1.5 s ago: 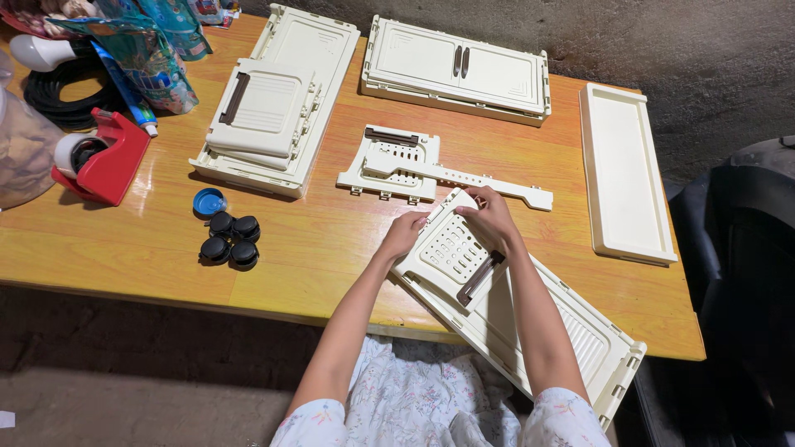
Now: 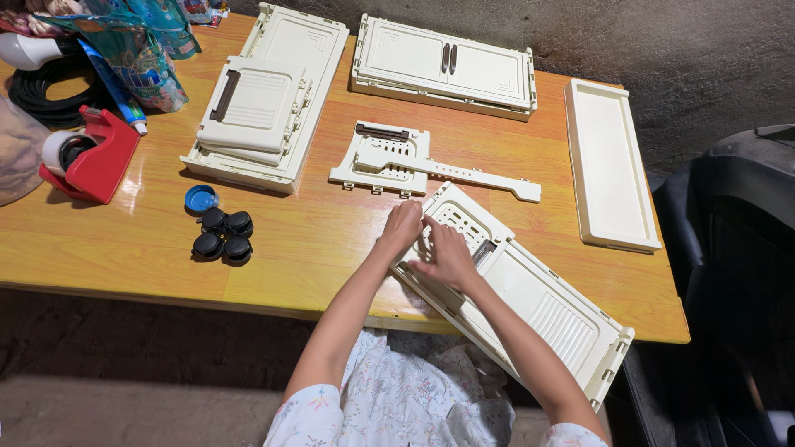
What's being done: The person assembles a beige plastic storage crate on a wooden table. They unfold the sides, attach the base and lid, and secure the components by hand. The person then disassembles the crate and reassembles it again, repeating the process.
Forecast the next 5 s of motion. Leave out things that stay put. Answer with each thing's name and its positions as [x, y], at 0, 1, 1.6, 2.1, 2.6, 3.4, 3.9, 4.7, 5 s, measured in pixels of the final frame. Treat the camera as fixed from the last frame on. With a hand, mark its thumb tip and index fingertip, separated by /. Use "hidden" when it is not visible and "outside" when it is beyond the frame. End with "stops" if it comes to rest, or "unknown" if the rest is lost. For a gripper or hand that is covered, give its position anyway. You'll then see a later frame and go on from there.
beige perforated side panel with brown latch: [457, 236] [456, 239] [456, 239] [454, 238] [456, 238] [445, 168] [439, 154] [357, 127] [359, 127]
long narrow beige plastic strip: [450, 173] [450, 173] [450, 173] [450, 173] [450, 173] [450, 173] [450, 173] [466, 174] [460, 173]
left hand: [420, 219]/[416, 215] [403, 226]/[409, 222] [403, 225]/[410, 222] [403, 225]/[409, 222] [403, 218]/[410, 219] [408, 165]/[409, 163] [373, 163]/[386, 163] [335, 145]/[338, 143] [340, 146]/[342, 142]
right hand: [412, 265]/[426, 220] [413, 256]/[405, 236] [405, 250]/[402, 232] [405, 250]/[402, 234] [407, 241]/[404, 226] [469, 208]/[485, 188] [468, 178]/[466, 176] [407, 155]/[418, 138] [416, 166]/[416, 156]

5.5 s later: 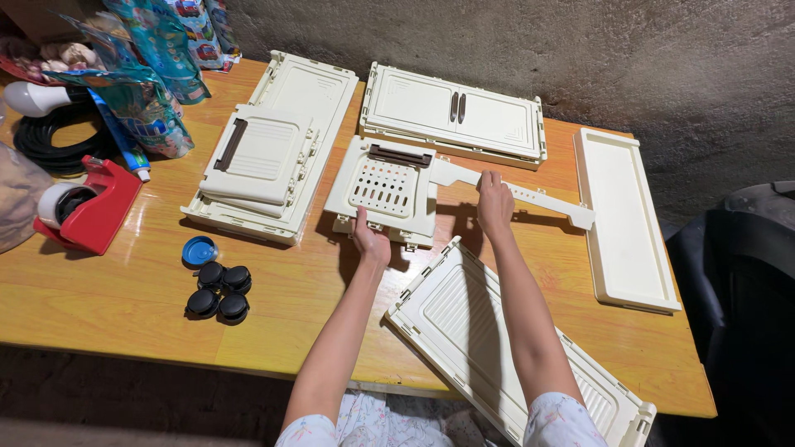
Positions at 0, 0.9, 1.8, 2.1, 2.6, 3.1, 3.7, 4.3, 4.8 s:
beige perforated side panel with brown latch: [384, 186] [395, 203] [400, 198] stops
long narrow beige plastic strip: [503, 187] [490, 213] [496, 206] stops
long beige ribbed panel: [515, 349] [515, 349] [522, 356] [497, 337] [460, 326] [456, 320] [418, 316] stops
beige crate base tray: [513, 354] [513, 354] [519, 359] [495, 340] [458, 330] [456, 326] [420, 323] stops
left hand: [359, 207]/[359, 199] [389, 218]/[393, 231] [427, 274]/[430, 243] [393, 284]/[393, 244] [381, 262]/[374, 241] [474, 283]/[470, 268] [452, 292]/[460, 264] [536, 371]/[539, 329] [521, 368]/[529, 352]
right hand: [486, 185]/[484, 178] [461, 211]/[456, 191] [481, 283]/[491, 270] [442, 280]/[447, 267] [490, 286]/[497, 271] [516, 290]/[521, 274] [538, 291]/[547, 276] [551, 297]/[555, 283] [550, 297]/[554, 283]

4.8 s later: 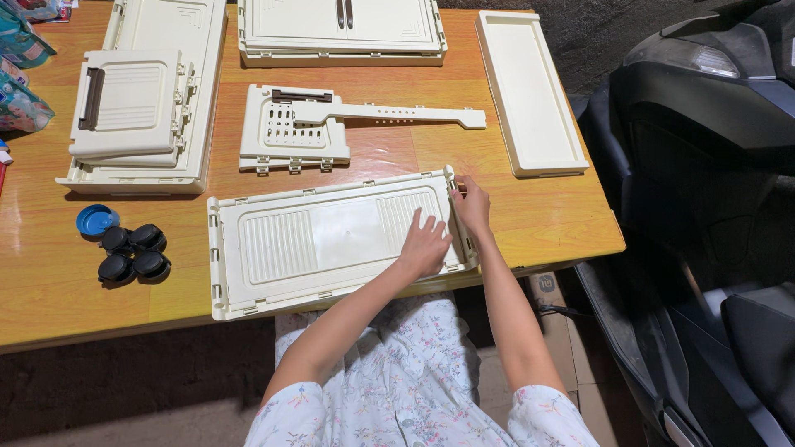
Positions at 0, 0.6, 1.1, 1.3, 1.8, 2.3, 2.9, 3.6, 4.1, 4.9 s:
left hand: [438, 257]/[442, 242] [450, 255]/[441, 242] [453, 249]/[444, 237] [434, 210]/[430, 201] [411, 188]/[412, 180] [412, 187]/[411, 184] [405, 192]/[415, 178] [412, 186]/[418, 181] [407, 188]/[416, 180] [405, 191]/[409, 183]
right hand: [453, 189]/[455, 176] [462, 186]/[461, 185] [438, 183]/[460, 181] [433, 187]/[461, 180] [434, 193]/[456, 192] [435, 194]/[454, 192] [435, 194]/[451, 190] [440, 191]/[449, 192] [442, 196]/[447, 183] [432, 192]/[447, 183]

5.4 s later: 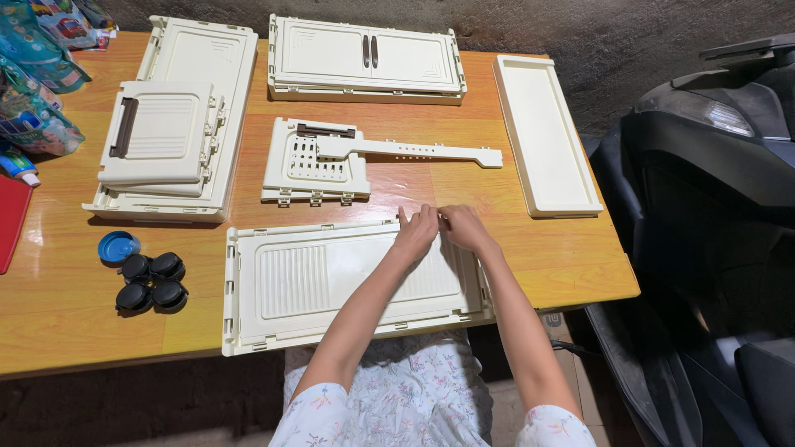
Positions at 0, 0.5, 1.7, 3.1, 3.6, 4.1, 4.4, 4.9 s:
long beige ribbed panel: [356, 278] [357, 275] [363, 271] [400, 263] [411, 256] [410, 263] [407, 261] [401, 243]
beige crate base tray: [360, 284] [353, 281] [352, 286] [376, 296] stops
left hand: [428, 224]/[430, 216] [428, 227]/[425, 217] [392, 232]/[396, 209] [343, 238]/[336, 227] [337, 233]/[339, 228] [321, 239]/[314, 231] [321, 235]/[315, 227] [312, 207]/[310, 198]
right hand: [444, 223]/[439, 213] [439, 226]/[436, 216] [403, 227]/[413, 224] [395, 225]/[392, 218] [356, 231]/[351, 219] [354, 233]/[345, 224] [351, 231]/[342, 222] [381, 211]/[392, 197]

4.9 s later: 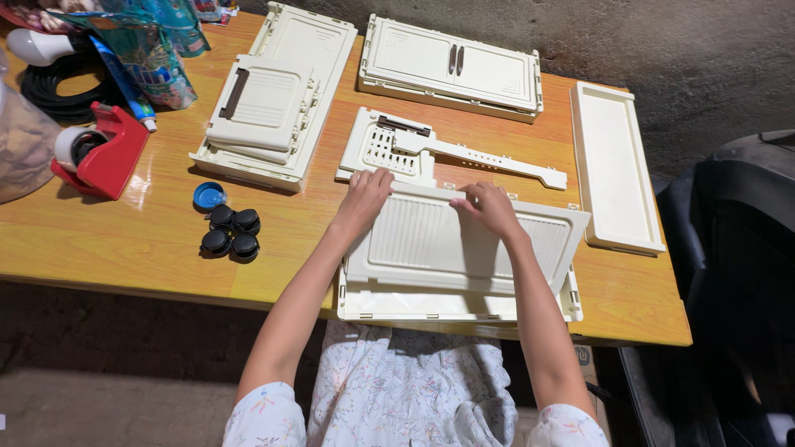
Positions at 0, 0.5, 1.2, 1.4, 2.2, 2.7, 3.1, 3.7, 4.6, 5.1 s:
beige perforated side panel with brown latch: [388, 149] [388, 149] [388, 149] [388, 149] [388, 149] [388, 149] [389, 154] [392, 133] [468, 196] [406, 248]
beige perforated side panel with brown latch: [348, 175] [348, 175] [348, 175] [348, 175] [348, 175] [348, 175] [390, 169] [394, 149] [454, 239] [389, 291]
long beige ribbed panel: [462, 240] [530, 174] [553, 187] [557, 195] [564, 181] stops
beige crate base tray: [460, 293] [451, 267] [460, 269] [453, 272] [437, 262] [443, 269] stops
left hand: [389, 189]/[389, 180] [410, 201]/[406, 192] [438, 225]/[438, 211] [459, 227]/[465, 211] [455, 221]/[466, 211] [393, 186]/[389, 182] [360, 163]/[337, 159] [380, 130]/[370, 143] [428, 200]/[425, 195] [375, 225]/[356, 231]
right hand: [451, 204]/[462, 194] [520, 158]/[536, 154] [537, 197]/[535, 186] [544, 207]/[541, 193] [537, 195]/[540, 188] [443, 187]/[446, 183] [411, 195]/[429, 173] [416, 170]/[411, 167] [495, 207]/[502, 198] [435, 248]/[449, 236]

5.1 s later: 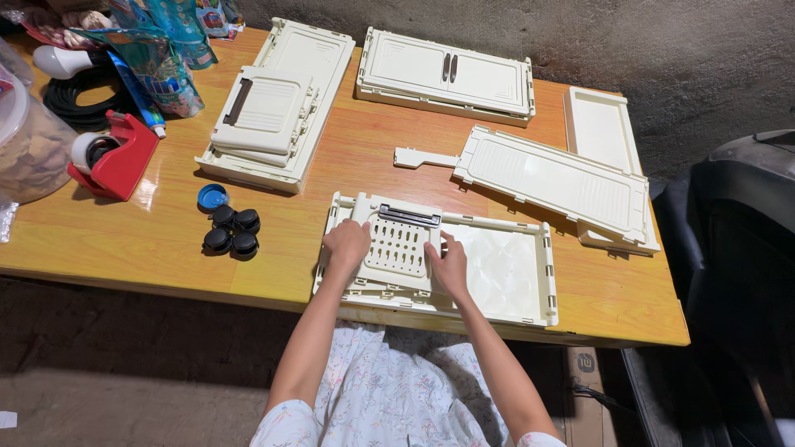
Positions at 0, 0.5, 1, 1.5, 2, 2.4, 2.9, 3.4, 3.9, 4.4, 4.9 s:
beige perforated side panel with brown latch: [397, 245] [435, 229] [498, 247] [481, 261] [482, 266] [474, 267] stops
beige perforated side panel with brown latch: [380, 286] [394, 277] [383, 251] [382, 251] [387, 252] [382, 257] stops
long narrow beige plastic strip: [435, 159] [435, 159] [435, 159] [435, 159] [435, 159] [435, 159] [449, 141] [435, 118] [409, 97] [488, 190] [438, 238]
left hand: [368, 223]/[350, 231] [405, 209]/[387, 219] [440, 262]/[435, 219] [438, 242]/[433, 219] [454, 250]/[449, 230] [437, 199]/[433, 182] [439, 172]/[434, 150] [403, 149]/[393, 140] [362, 134]/[353, 123] [435, 204]/[427, 187] [426, 244]/[424, 223]
right hand: [426, 245]/[440, 233] [469, 228]/[478, 228] [535, 243]/[540, 245] [514, 250]/[521, 250] [488, 249]/[495, 240] [479, 198]/[490, 185] [487, 187]/[484, 183] [490, 180]/[487, 176] [475, 191]/[484, 174] [490, 215]/[507, 192] [437, 250]/[442, 232]

